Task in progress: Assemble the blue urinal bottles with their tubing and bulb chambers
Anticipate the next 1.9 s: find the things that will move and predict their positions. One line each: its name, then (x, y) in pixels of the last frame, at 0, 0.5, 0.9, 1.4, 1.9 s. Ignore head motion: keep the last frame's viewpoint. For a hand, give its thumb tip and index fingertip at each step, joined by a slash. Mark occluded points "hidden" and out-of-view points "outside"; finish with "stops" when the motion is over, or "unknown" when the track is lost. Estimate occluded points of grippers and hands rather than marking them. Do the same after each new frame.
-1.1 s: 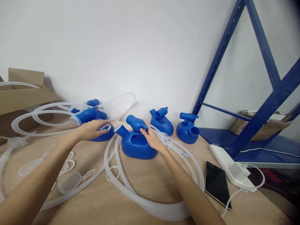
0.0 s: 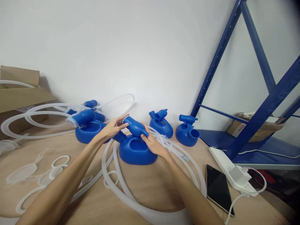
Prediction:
small white plastic ring: (125, 119) (122, 119) (128, 123) (130, 123) (134, 122)
left hand: (132, 123)/(131, 114) (128, 121)/(127, 114) (134, 126)/(133, 116) (133, 130)/(132, 119) (133, 136)/(134, 119)
right hand: (141, 133)/(142, 121) (138, 138)/(141, 123) (135, 144)/(143, 121) (148, 147)/(147, 129) (157, 138)/(156, 134)

